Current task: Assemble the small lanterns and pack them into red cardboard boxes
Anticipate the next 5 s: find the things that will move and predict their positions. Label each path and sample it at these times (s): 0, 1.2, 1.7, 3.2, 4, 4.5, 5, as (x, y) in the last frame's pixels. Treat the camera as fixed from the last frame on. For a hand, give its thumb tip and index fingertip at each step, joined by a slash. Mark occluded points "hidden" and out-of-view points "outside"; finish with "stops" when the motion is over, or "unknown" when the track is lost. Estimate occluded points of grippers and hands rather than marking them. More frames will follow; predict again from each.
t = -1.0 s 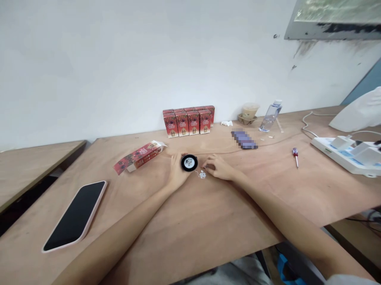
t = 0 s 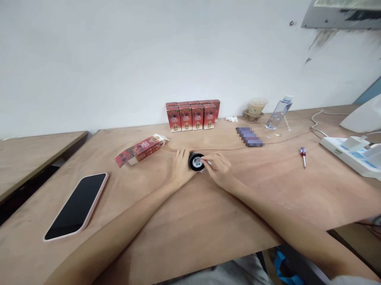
silver button battery: (205, 166) (205, 166) (205, 166) (204, 167) (205, 154) (201, 160) (202, 161)
right hand: (205, 162)/(201, 162) (201, 162)/(201, 163) (211, 157)/(206, 155) (206, 169)/(204, 169) (209, 156)/(210, 157) (204, 160)/(206, 164) (202, 161)/(203, 156)

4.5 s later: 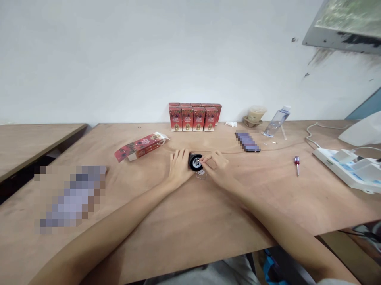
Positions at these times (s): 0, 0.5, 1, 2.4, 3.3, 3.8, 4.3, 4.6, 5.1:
small black lantern: (195, 162) (196, 163) (197, 165) (189, 154) (191, 154) (193, 158) stops
white battery cover: (201, 173) (201, 173) (201, 173) (201, 173) (203, 157) (199, 160) stops
left hand: (196, 165)/(193, 155) (195, 165)/(192, 155) (195, 165)/(194, 155) (191, 159)/(185, 150) (194, 159)/(186, 150) (195, 161)/(189, 151) stops
right hand: (203, 160)/(205, 165) (200, 161)/(202, 157) (201, 164)/(203, 160) (206, 171)/(201, 167) (204, 158)/(203, 157) (202, 162)/(202, 167) stops

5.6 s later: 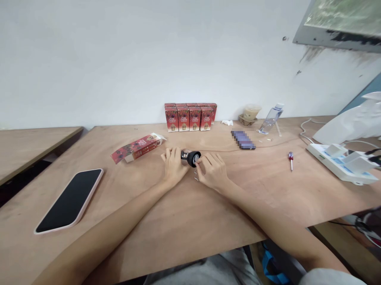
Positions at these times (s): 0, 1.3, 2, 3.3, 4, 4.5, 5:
white battery cover: (196, 159) (196, 159) (195, 160) (195, 160) (197, 158) (190, 152) (188, 152)
right hand: (199, 163)/(198, 165) (199, 164)/(199, 167) (199, 163)/(198, 165) (199, 164)/(196, 167) (196, 161)/(197, 151) (200, 163)/(197, 152) (211, 171)/(204, 169)

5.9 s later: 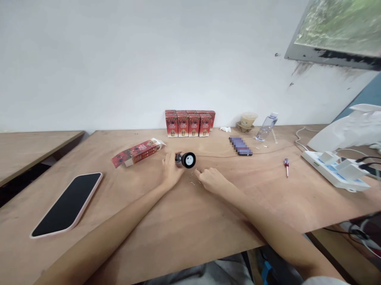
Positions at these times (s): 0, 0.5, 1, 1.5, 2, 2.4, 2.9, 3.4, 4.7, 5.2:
white battery cover: (189, 160) (192, 161) (191, 162) (192, 166) (194, 165) stops
left hand: (185, 164)/(182, 154) (187, 165)/(189, 155) (180, 169)/(192, 159) (183, 170)/(194, 162) (185, 169)/(192, 155) stops
right hand: (206, 179)/(198, 177) (205, 172)/(199, 170) (200, 161)/(205, 162) (200, 162)/(203, 165) (201, 163)/(200, 167) (203, 164)/(202, 168) (203, 165)/(202, 170) (202, 164)/(203, 168) (202, 163)/(203, 166) (202, 162)/(205, 160)

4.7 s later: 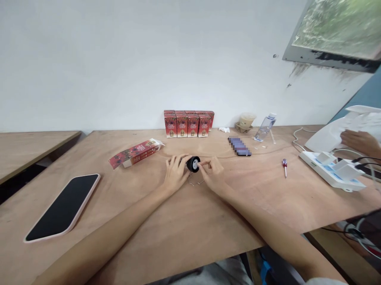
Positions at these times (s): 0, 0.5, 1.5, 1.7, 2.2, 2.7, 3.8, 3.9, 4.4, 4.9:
small black lantern: (190, 163) (190, 163) (188, 162) (187, 163) (188, 162) (189, 164) (175, 155) (174, 156) (174, 155) (178, 158)
thin wire lantern handle: (194, 184) (194, 184) (194, 184) (194, 184) (194, 184) (194, 184) (191, 174) (192, 175) (195, 170) (199, 164)
left hand: (189, 168)/(191, 157) (186, 168)/(192, 157) (185, 169)/(194, 159) (186, 168)/(194, 159) (184, 169)/(193, 158) (186, 169)/(195, 160) (174, 151)/(164, 152) (174, 151)/(164, 152) (168, 148)/(165, 150) (174, 150)/(171, 152)
right hand: (201, 163)/(202, 166) (201, 162)/(205, 160) (201, 165)/(200, 164) (200, 165)/(200, 163) (197, 167)/(200, 158) (196, 170)/(197, 163) (191, 185)/(187, 183) (192, 184)/(184, 183) (189, 182)/(178, 181) (201, 161)/(200, 160)

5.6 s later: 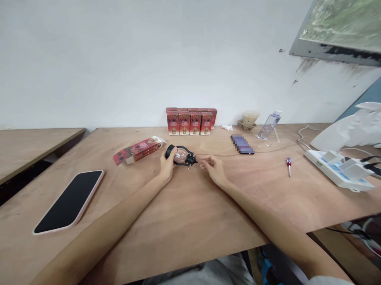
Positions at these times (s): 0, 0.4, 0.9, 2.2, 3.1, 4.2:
small black lantern: (181, 156) (182, 157) (183, 157) (184, 157) (189, 159) (191, 159)
left hand: (177, 148)/(174, 149) (178, 149)/(175, 150) (179, 149)/(176, 150) (182, 149)/(179, 151) (185, 155)/(189, 154) (185, 155)/(189, 154)

